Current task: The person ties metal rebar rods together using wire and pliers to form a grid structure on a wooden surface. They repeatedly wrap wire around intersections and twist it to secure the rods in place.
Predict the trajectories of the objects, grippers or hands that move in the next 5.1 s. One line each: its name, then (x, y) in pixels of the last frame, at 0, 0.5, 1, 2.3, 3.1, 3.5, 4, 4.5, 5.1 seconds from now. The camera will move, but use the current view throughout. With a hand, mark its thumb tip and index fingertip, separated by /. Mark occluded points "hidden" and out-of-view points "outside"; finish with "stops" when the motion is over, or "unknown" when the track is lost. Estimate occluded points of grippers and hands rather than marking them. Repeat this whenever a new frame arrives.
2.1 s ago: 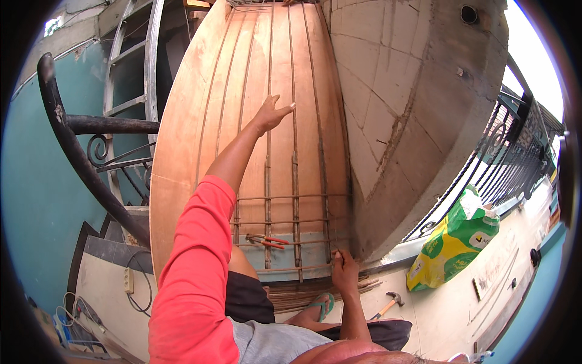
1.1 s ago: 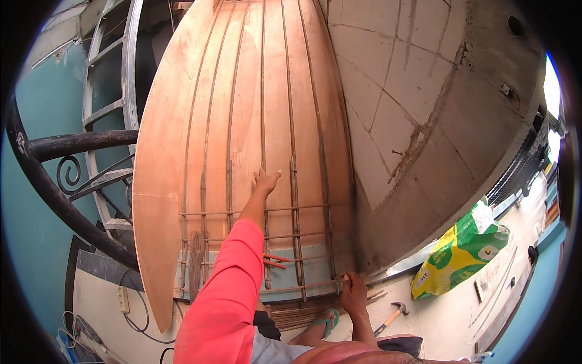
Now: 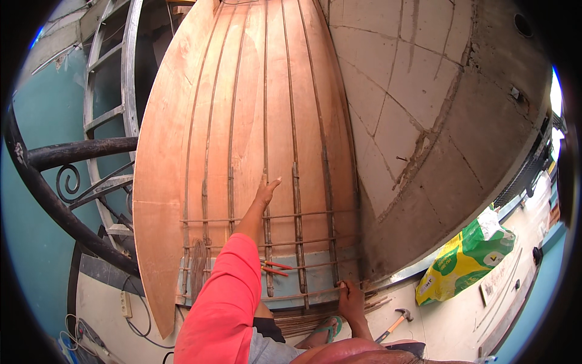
left hand: (281, 179)/(267, 175) (284, 180)/(269, 175) (285, 181)/(268, 176) (353, 234)/(361, 231) (342, 234)/(353, 237) (346, 236)/(357, 237) (348, 237)/(357, 241) (342, 253)/(349, 260) (321, 254)/(323, 249)
right hand: (344, 284)/(340, 283) (344, 284)/(341, 283) (344, 284)/(341, 283) (339, 266)/(328, 271) (339, 278)/(332, 285) (342, 278)/(333, 285) (346, 283)/(336, 288) (340, 278)/(334, 273) (340, 262)/(334, 261)

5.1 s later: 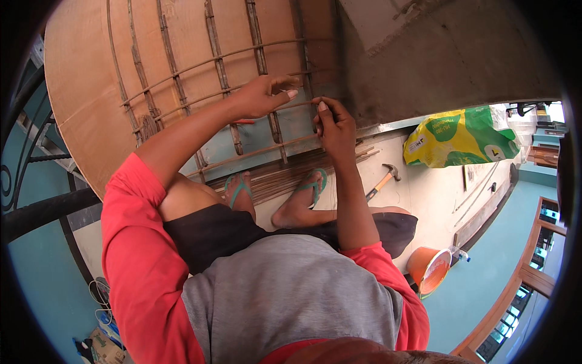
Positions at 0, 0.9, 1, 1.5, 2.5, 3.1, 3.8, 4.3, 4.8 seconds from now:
thin piece of tie wire: (306, 98) hidden hidden hidden hidden (330, 50) (332, 53) (337, 45) (337, 49)
left hand: (296, 93)/(298, 86) (335, 40)/(337, 38) (335, 39)/(337, 37) (330, 40)/(332, 38) (340, 43)/(339, 41) (342, 39)/(342, 35) (333, 43)/(340, 38) (329, 45)/(338, 42) (333, 44)/(338, 44)
right hand: (323, 103)/(314, 102) (318, 65)/(318, 60) (318, 63)/(319, 58) (322, 52)/(322, 49) (323, 55)/(323, 52) (325, 49)/(326, 48) (333, 55)/(330, 57) (341, 44)/(341, 45) (336, 59)/(335, 63)

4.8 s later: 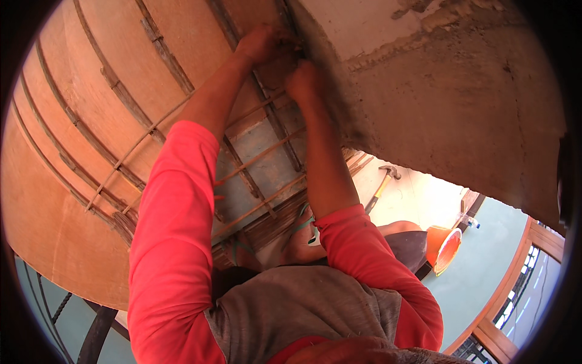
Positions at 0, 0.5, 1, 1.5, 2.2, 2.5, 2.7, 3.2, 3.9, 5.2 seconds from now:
red-handled pliers: (218, 191) (218, 191) (269, 181) (310, 172) (324, 91) (321, 85) (320, 81) (313, 81) (304, 83) (304, 82)
left hand: (290, 46)/(297, 43) (292, 44)/(293, 36) (291, 42)/(296, 22) (296, 41)/(297, 27) (292, 44)/(296, 28) (293, 43)/(297, 27) (293, 43)/(296, 27) (293, 36)/(298, 22) (236, 47)/(230, 49) (236, 44)/(228, 46)
right hand: (298, 66)/(298, 70) (327, 123)/(332, 116) (200, 193)/(200, 188) (314, 197)/(310, 179) (330, 109)/(328, 98) (328, 101)/(328, 89) (329, 98)/(329, 86) (317, 95)/(316, 100) (308, 92)/(304, 104) (304, 98)/(301, 106)

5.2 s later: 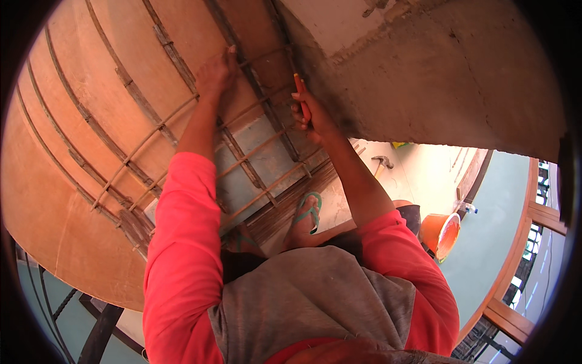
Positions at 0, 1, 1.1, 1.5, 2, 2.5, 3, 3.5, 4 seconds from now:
right hand: (298, 94)/(295, 102) (293, 93)/(293, 102) (291, 98)/(299, 102) (315, 86)/(297, 98) (297, 98)/(309, 97) (297, 90)/(285, 101) (276, 96)/(280, 103) (295, 101)/(310, 96) (305, 87)/(290, 100)

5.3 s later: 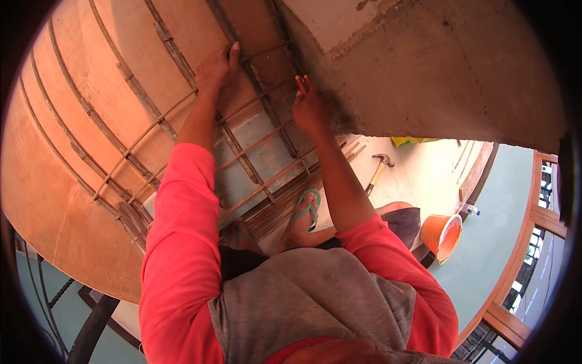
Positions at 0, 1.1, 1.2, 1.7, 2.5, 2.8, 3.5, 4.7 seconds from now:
red-handled pliers: (301, 79) (298, 79) (298, 81) (286, 79) (296, 110) (272, 137) (282, 142) (282, 142)
thin piece of tie wire: hidden hidden hidden hidden hidden (243, 152) (229, 267) (162, 297)
left hand: (239, 46)/(230, 48) (238, 47)/(229, 48) (238, 46)/(229, 48) (245, 59)/(237, 55) (241, 104)/(246, 111) (220, 125)/(235, 132) (139, 238)/(159, 232) (109, 288)/(120, 253)
right hand: (294, 96)/(312, 93) (299, 87)/(291, 95) (298, 81)/(291, 94) (282, 80)/(280, 84) (294, 130)/(292, 121) (275, 146)/(281, 125) (252, 246)/(253, 247) (177, 269)/(172, 263)

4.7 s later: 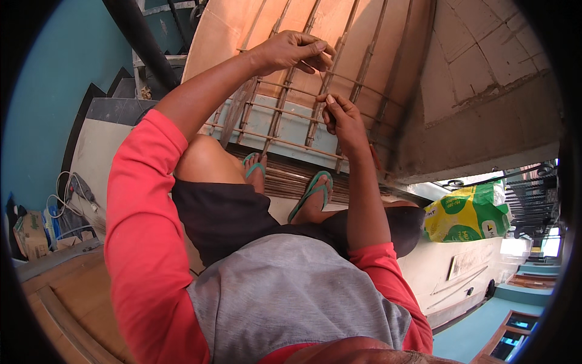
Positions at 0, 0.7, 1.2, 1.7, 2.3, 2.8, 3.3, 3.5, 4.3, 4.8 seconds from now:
red-handled pliers: (374, 155) (374, 155) (374, 155) (374, 155) (374, 155) (374, 155) (374, 155) (370, 157) (320, 77) (290, 59)
thin piece of tie wire: (323, 82) (275, 78) (267, 60) (268, 59) (268, 58) (272, 53) (274, 63) (274, 63) (274, 63) (272, 59)
left hand: (326, 43)/(330, 55) (267, 64)/(265, 63) (260, 55)/(257, 55) (265, 51)/(263, 52) (266, 59)/(268, 56) (269, 57)/(267, 55) (264, 56)/(261, 54) (261, 54)/(258, 53) (269, 58)/(267, 55) (270, 58)/(268, 54)
right hand: (329, 95)/(318, 95) (290, 90)/(289, 91) (275, 68)/(274, 67) (274, 68)/(274, 68) (273, 64)/(274, 69) (281, 55)/(283, 57) (352, 113)/(362, 103) (367, 174)/(385, 159) (328, 91)/(326, 86) (303, 67)/(301, 68)

